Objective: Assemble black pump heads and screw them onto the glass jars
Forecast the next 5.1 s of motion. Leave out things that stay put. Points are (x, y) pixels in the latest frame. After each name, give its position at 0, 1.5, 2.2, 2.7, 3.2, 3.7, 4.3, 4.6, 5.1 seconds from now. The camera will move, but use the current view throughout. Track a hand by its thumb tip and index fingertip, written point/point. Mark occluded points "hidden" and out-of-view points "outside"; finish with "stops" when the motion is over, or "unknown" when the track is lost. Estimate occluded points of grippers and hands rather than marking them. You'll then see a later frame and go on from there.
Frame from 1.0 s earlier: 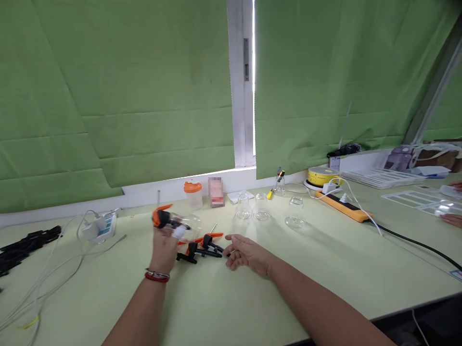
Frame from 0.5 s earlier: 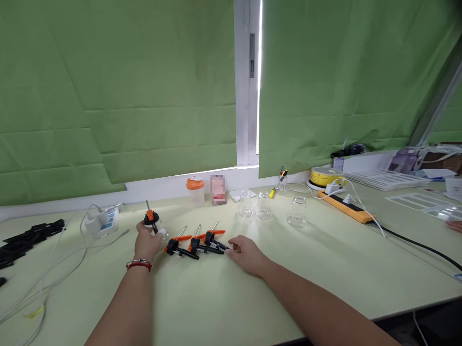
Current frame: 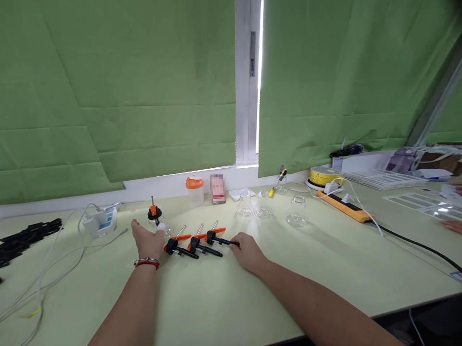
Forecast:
black pump head with orange lever: (215, 237) (193, 224) (194, 222) (196, 223) (208, 229) (216, 233) stops
clear glass jar: (297, 211) (292, 209) (290, 202) (248, 221) (243, 230) (240, 233) stops
left hand: (164, 223)/(135, 217) (200, 224)/(192, 221) (196, 225)/(193, 217) (197, 227)/(194, 217) (207, 234)/(206, 222) (217, 240)/(215, 227) stops
right hand: (232, 243)/(230, 247) (283, 217)/(299, 211) (280, 206)/(299, 200) (257, 227)/(257, 211) (254, 223)/(250, 217) (250, 226)/(246, 220) stops

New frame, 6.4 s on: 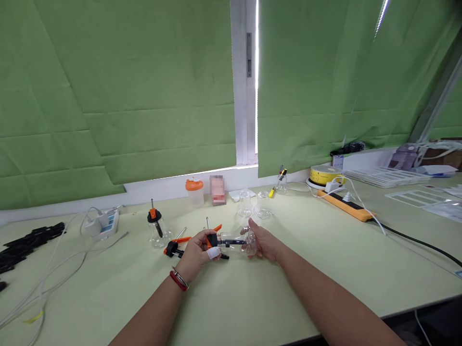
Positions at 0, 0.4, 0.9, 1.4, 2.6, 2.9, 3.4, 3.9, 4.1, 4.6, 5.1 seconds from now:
right hand: (250, 219)/(242, 234) (249, 220)/(241, 232) (248, 228)/(240, 218) (248, 222)/(239, 231) (247, 226)/(239, 231) (248, 224)/(241, 237) (247, 233)/(240, 223) (248, 225)/(241, 233) (249, 235)/(241, 221) (247, 225)/(243, 236) (248, 233)/(240, 228)

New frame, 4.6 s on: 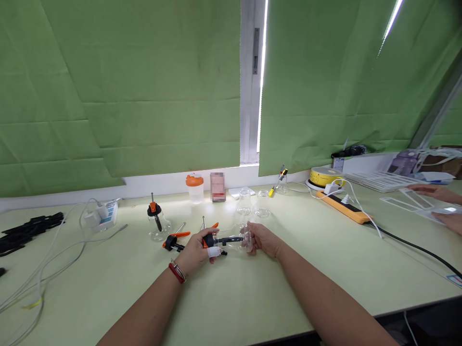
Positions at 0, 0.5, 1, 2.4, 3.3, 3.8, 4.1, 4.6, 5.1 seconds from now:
left hand: (223, 250)/(221, 232) (222, 248)/(219, 231) (221, 246)/(217, 229) (221, 246)/(218, 229) (220, 243)/(218, 226) (222, 246)/(218, 224) (223, 248)/(219, 225) (221, 247)/(217, 223) (219, 245)/(216, 223)
right hand: (247, 222)/(241, 233) (247, 230)/(240, 225) (247, 228)/(239, 222) (245, 234)/(239, 216) (244, 235)/(238, 215) (243, 230)/(236, 222) (244, 223)/(237, 231) (244, 229)/(237, 222) (245, 233)/(238, 217)

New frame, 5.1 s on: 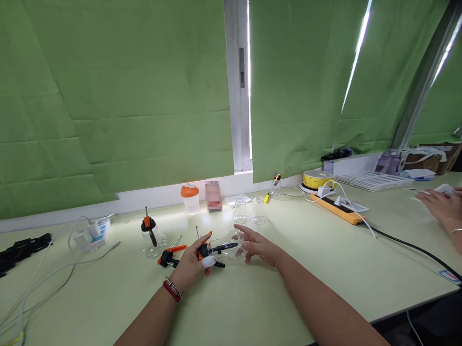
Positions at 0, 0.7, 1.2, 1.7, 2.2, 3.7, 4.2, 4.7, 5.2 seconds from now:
black pump head with orange lever: (209, 250) (209, 251) (208, 251) (208, 249) (208, 251) (209, 245) (196, 239) (158, 238) (129, 238)
clear glass jar: (230, 246) (231, 247) (231, 247) (230, 245) (230, 247) (230, 248) (215, 248) (172, 250) (137, 251)
left hand: (216, 258)/(212, 234) (217, 259)/(213, 235) (217, 258)/(213, 235) (216, 256)/(213, 234) (217, 258)/(213, 235) (215, 252)/(197, 226) (211, 252)/(210, 236) unknown
right hand: (242, 243)/(234, 227) (242, 233)/(235, 235) (241, 237)/(235, 237) (242, 240)/(236, 225) (240, 236)/(235, 237) (239, 242)/(232, 239) (232, 258)/(223, 243) (231, 259)/(223, 248) (231, 259)/(223, 251)

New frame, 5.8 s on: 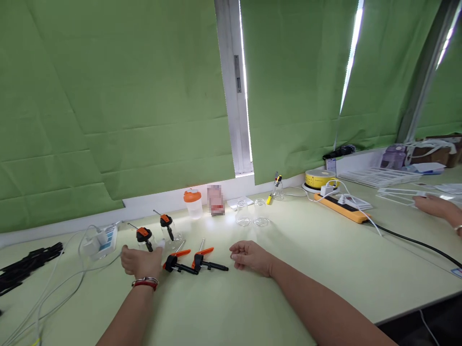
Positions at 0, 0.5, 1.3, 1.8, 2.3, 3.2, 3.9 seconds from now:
black pump head with orange lever: (203, 261) (203, 261) (207, 251) (199, 223) (199, 226) (211, 235) (211, 235)
clear glass jar: (261, 213) (262, 215) (265, 209) (246, 219) (239, 222) (238, 226) (237, 227)
left hand: (162, 241)/(124, 243) (198, 268)/(204, 247) (210, 261)/(214, 246) (206, 227)/(200, 218) (205, 230)/(200, 222) (214, 242)/(213, 231) (214, 243)/(213, 232)
right hand: (232, 255)/(231, 252) (258, 225)/(268, 214) (260, 217)/(272, 206) (249, 231)/(249, 211) (252, 240)/(247, 220) (253, 230)/(248, 223) (252, 232)/(246, 225)

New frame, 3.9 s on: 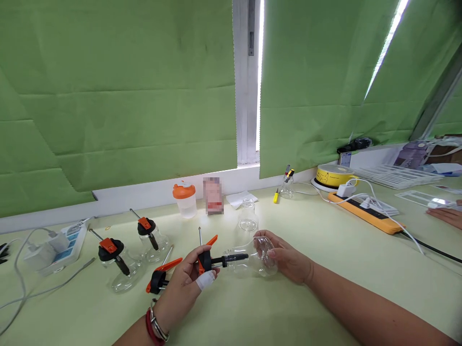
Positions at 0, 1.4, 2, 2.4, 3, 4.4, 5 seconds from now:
black pump head with orange lever: (210, 260) (214, 273) (214, 275) (216, 278) (214, 275) stops
clear glass jar: (254, 258) (247, 271) (247, 272) (247, 274) (245, 271) stops
left hand: (214, 271)/(212, 249) (223, 289)/(218, 264) (225, 290)/(224, 261) (227, 295)/(225, 263) (225, 291)/(223, 259) stops
right hand: (269, 255)/(258, 240) (266, 295)/(252, 250) (265, 288)/(250, 250) (260, 248)/(247, 257) (258, 257)/(243, 253) stops

